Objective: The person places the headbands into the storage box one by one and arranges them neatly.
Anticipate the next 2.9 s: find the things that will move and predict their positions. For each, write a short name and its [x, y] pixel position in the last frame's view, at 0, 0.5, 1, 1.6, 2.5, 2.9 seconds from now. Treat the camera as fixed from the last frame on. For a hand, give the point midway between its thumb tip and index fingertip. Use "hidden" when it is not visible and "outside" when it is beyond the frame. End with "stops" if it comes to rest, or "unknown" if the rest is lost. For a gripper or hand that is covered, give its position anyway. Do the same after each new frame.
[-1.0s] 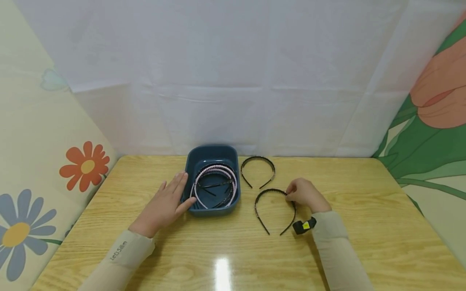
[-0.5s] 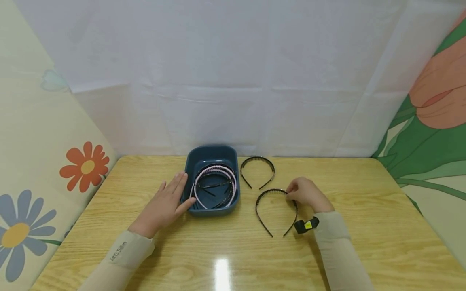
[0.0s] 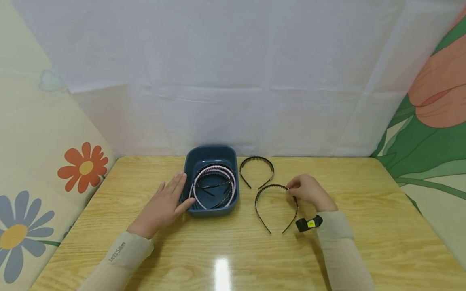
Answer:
black headband with pink decoration: [276, 205] [272, 191] [267, 177] [261, 171] [242, 163] hidden
right hand: [271, 189] [271, 178] [269, 170] [264, 168] [245, 161] unknown

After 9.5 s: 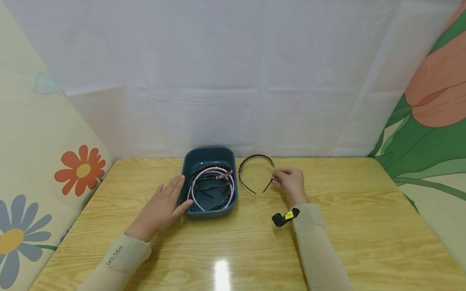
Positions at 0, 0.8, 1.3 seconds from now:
black toothed headband: [256, 171] [254, 162] [243, 162]
right hand: [258, 170] [256, 162] [247, 162]

